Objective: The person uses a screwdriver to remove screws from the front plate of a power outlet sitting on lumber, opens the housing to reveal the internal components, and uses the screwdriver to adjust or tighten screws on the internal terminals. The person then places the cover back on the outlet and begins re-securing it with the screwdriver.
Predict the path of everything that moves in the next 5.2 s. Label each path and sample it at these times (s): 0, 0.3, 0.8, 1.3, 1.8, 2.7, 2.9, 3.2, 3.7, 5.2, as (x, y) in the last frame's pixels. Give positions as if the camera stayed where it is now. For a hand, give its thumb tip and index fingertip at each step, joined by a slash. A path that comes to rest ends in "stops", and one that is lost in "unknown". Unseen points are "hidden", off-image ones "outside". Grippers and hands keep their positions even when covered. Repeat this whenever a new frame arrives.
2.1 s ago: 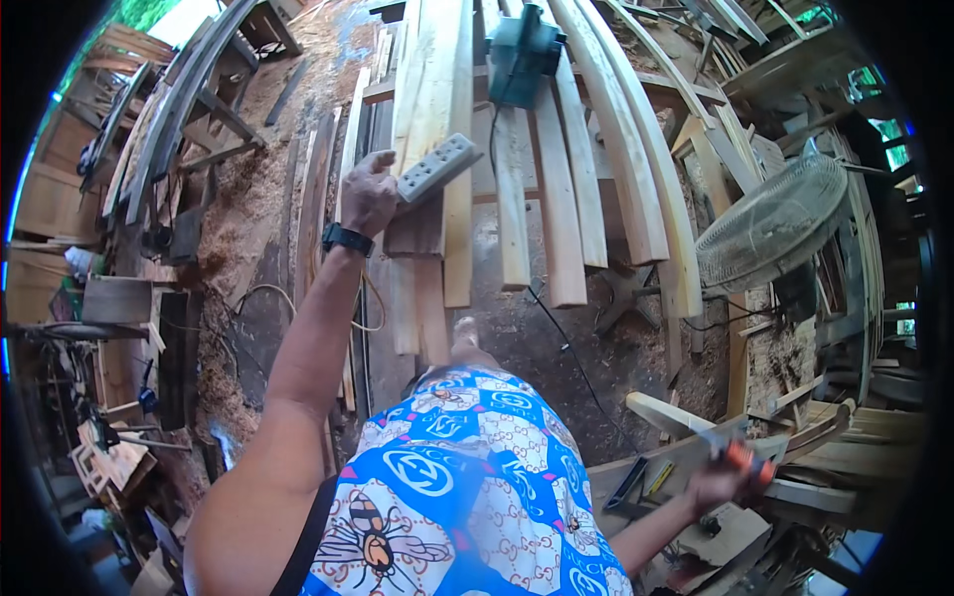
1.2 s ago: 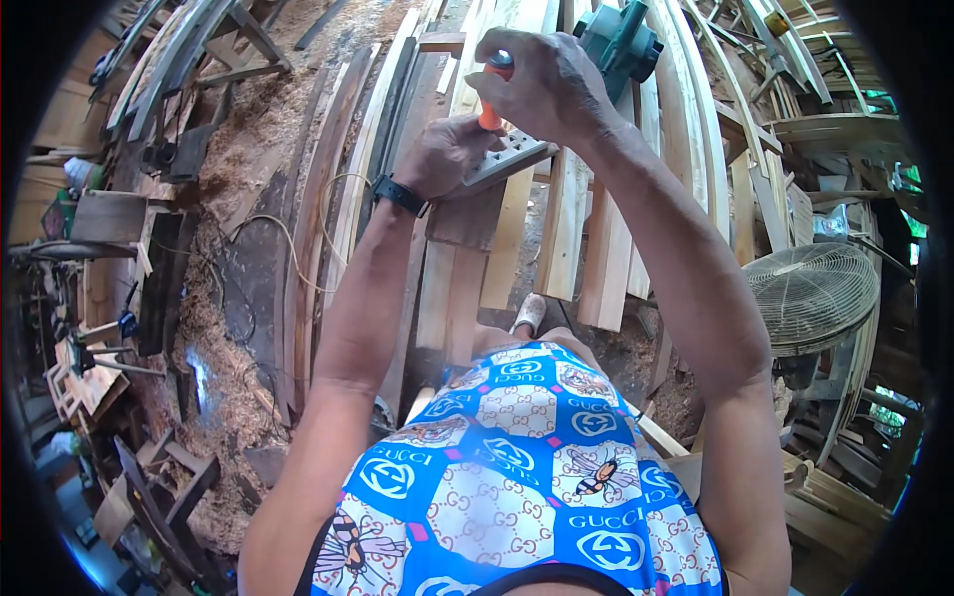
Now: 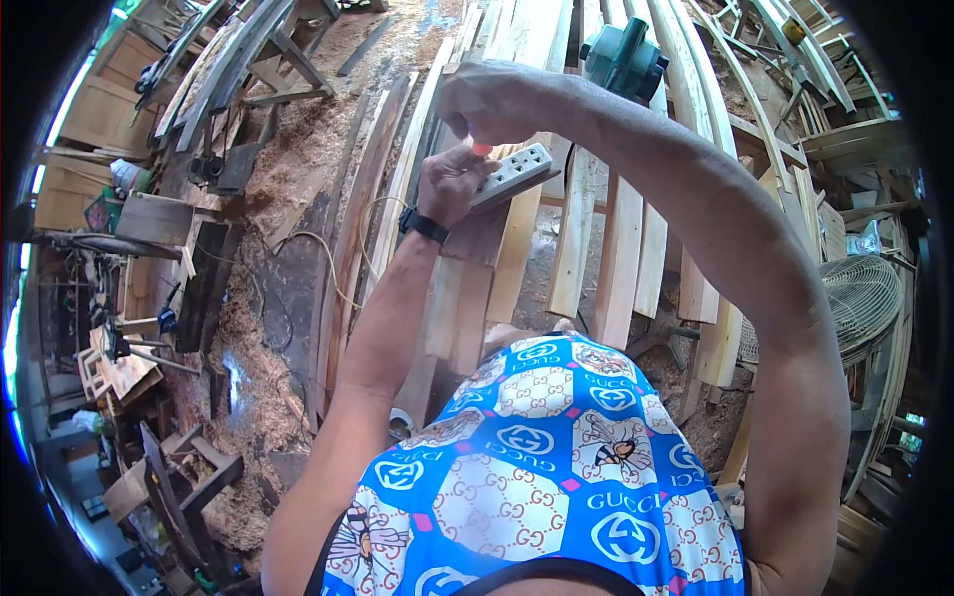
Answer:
orange-handled screwdriver: (480, 145) (477, 154) (475, 155) (477, 156) (489, 141) (511, 114) (509, 115) (505, 119) (508, 125) hidden
left hand: (489, 167)/(490, 154) (487, 172)/(489, 158) (487, 168)/(485, 161) (490, 172)/(479, 165) (488, 179)/(474, 160) (508, 180)/(491, 154) (508, 179)/(490, 152) (509, 153)/(509, 135) (508, 141)/(515, 135) (498, 145)/(507, 146)
right hand: (462, 138)/(457, 123) (469, 142)/(460, 127) (439, 146)/(465, 130) (448, 143)/(448, 128) (460, 138)/(431, 111) (504, 102)/(497, 79) (499, 103)/(495, 81) (502, 102)/(490, 84) (475, 105)/(498, 89) (465, 116)/(471, 112)

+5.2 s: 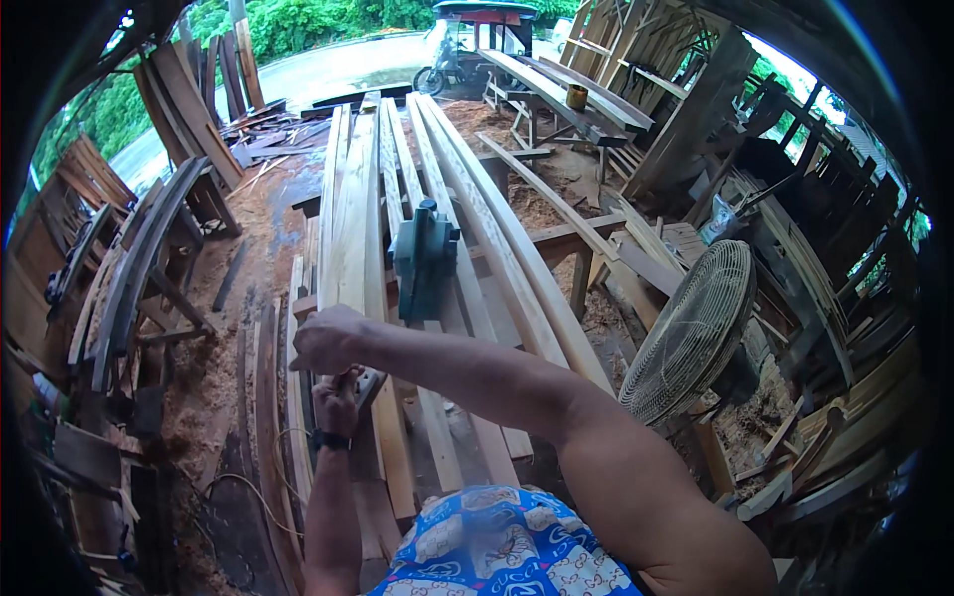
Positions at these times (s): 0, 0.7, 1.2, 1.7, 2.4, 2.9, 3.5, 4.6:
orange-handled screwdriver: hidden hidden (343, 363) (349, 359) (340, 360) (352, 361) (362, 356) (374, 359)
left hand: (349, 374)/(355, 372) (350, 377)/(355, 374) (360, 368)/(358, 361) (364, 365)/(361, 361) (336, 377)/(337, 360) (342, 386)/(344, 357) stops
right hand: (309, 367)/(314, 360) (328, 372)/(326, 362) (343, 360)/(336, 348) (347, 358)/(347, 343) (345, 341)/(339, 354) (351, 349)/(355, 342) (361, 343)/(367, 338) (366, 356)/(384, 359)

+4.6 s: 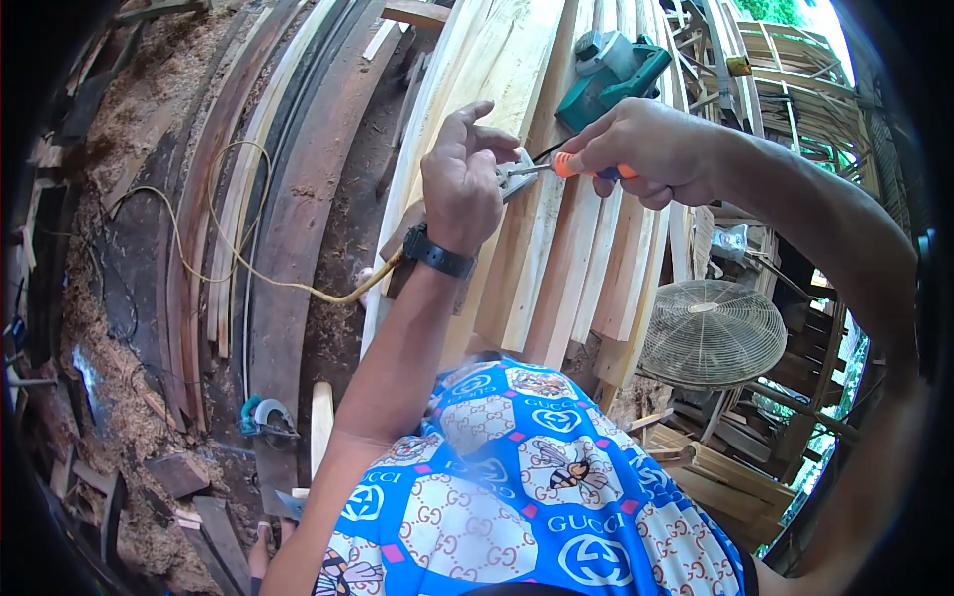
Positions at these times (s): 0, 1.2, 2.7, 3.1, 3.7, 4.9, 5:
orange-handled screwdriver: (569, 164) (570, 191) (551, 168) (534, 164) hidden (531, 100) (533, 101)
white outlet cover plate: (511, 174) (478, 190) (466, 178) (474, 175) (487, 170) (472, 174) (469, 173)
outlet base on wooden block with yellow cord: (510, 189) (459, 207) (430, 198) (437, 192) (450, 182) stops
left hand: (481, 157)/(486, 106) (547, 187)/(559, 175) (533, 172)/(541, 171) (525, 165)/(527, 159) (474, 143)/(481, 132) (451, 190)/(437, 156) (453, 187)/(440, 151)
right hand: (573, 158)/(574, 171) (609, 201)/(588, 190) (572, 189)/(574, 168) (552, 163)/(573, 157) (510, 131)/(520, 120) (511, 120)/(528, 83) (513, 122)/(532, 80)

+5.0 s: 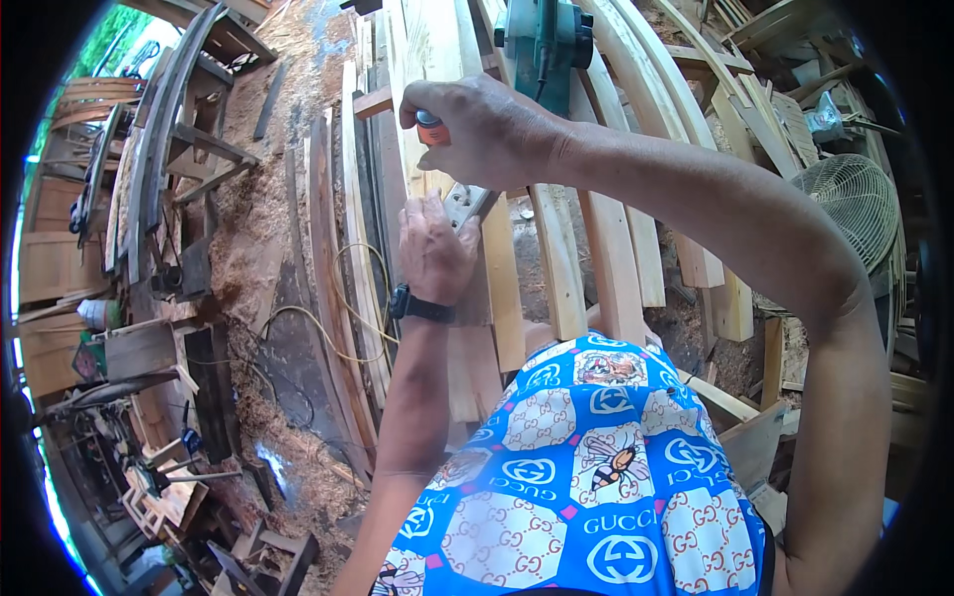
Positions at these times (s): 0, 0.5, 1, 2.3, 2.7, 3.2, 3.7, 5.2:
orange-handled screwdriver: (434, 134) (450, 82) (524, 90) (644, 220) (642, 217) (615, 202) (558, 193) (671, 281)
white outlet cover plate: (461, 204) (445, 162) (440, 124) (434, 129) stops
outlet base on wooden block with yellow cord: (479, 212) (465, 219) (465, 219) (465, 222) (452, 233) (317, 350) (401, 478) (375, 124)
left hand: (470, 218)/(442, 197) (448, 186)/(420, 164) (449, 137)/(422, 128) (474, 272)/(420, 250) (463, 288)/(406, 270) (337, 383)/(358, 366) (415, 494)/(423, 457) (383, 121)/(398, 131)
right hand: (433, 159)/(420, 122) (424, 91)/(410, 45) (516, 67)/(530, 26) (626, 155)/(626, 130) (620, 157)/(618, 130) (572, 156)/(561, 125) (493, 168)/(480, 141) (663, 232)/(671, 202)

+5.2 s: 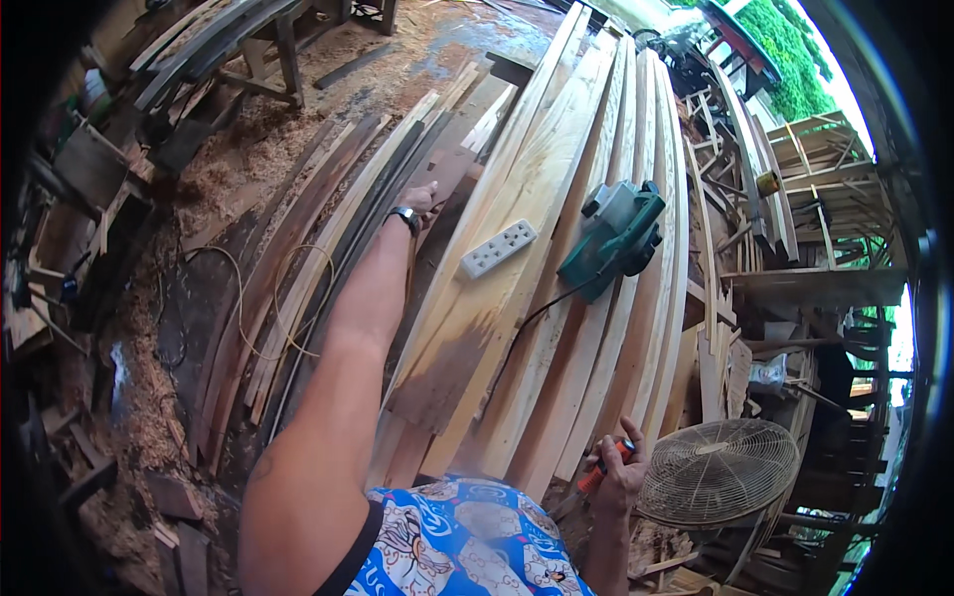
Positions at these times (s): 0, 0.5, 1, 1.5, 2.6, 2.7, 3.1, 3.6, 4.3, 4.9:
orange-handled screwdriver: (593, 477) (600, 474) (598, 477) (602, 476) (588, 397) (589, 396) (586, 400) (506, 422) (504, 426) (543, 378)
outlet base on wooden block with yellow cord: (443, 179) (462, 179) (436, 164) (392, 177) (472, 345) (471, 345) (472, 337) (479, 338) (486, 345) (485, 353)
left hand: (452, 185)/(456, 202) (447, 188)/(448, 205) (429, 177)/(434, 195) (362, 192)/(391, 204) (444, 386)/(417, 360) (443, 384)/(417, 357) (451, 382)/(424, 341) (468, 376)/(444, 334) (472, 384)/(445, 347) (463, 396)/(442, 365)
right hand: (611, 441)/(628, 421) (612, 434)/(629, 415) (612, 438)/(629, 416) (624, 438)/(636, 422) (582, 413)/(599, 398) (582, 412)/(601, 396) (587, 415)/(595, 393) (509, 434)/(510, 396) (501, 439)/(502, 402) (545, 386)/(543, 374)

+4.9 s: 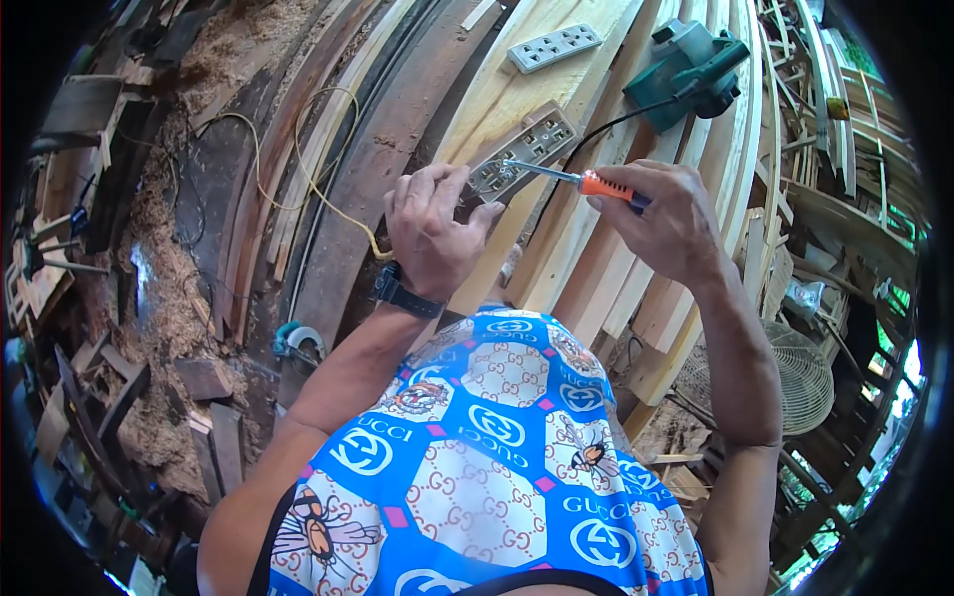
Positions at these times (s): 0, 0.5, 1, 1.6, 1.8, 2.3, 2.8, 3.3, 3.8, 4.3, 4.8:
orange-handled screwdriver: (596, 185) (586, 181) (586, 174) (567, 189) (572, 195) (578, 209) (575, 220) (575, 226) (571, 239) (558, 219) (534, 212)
left hand: (492, 209)/(465, 169) (495, 214)/(472, 175) (497, 217)/(475, 175) (495, 215)/(474, 175) (497, 213)/(476, 174) (495, 198)/(476, 175) (488, 192)/(473, 185) (479, 191)/(471, 189) (479, 190)/(469, 191) (481, 187)/(473, 192) (485, 181)/(483, 185)
right hand: (599, 195)/(595, 181) (591, 187)/(584, 172) (598, 179)/(583, 167) (596, 201)/(587, 184) (602, 215)/(575, 179) (602, 224)/(566, 180) (583, 240)/(563, 191) (584, 246)/(569, 204) (588, 274)/(559, 210) (606, 257)/(554, 201) (569, 275)/(552, 213)

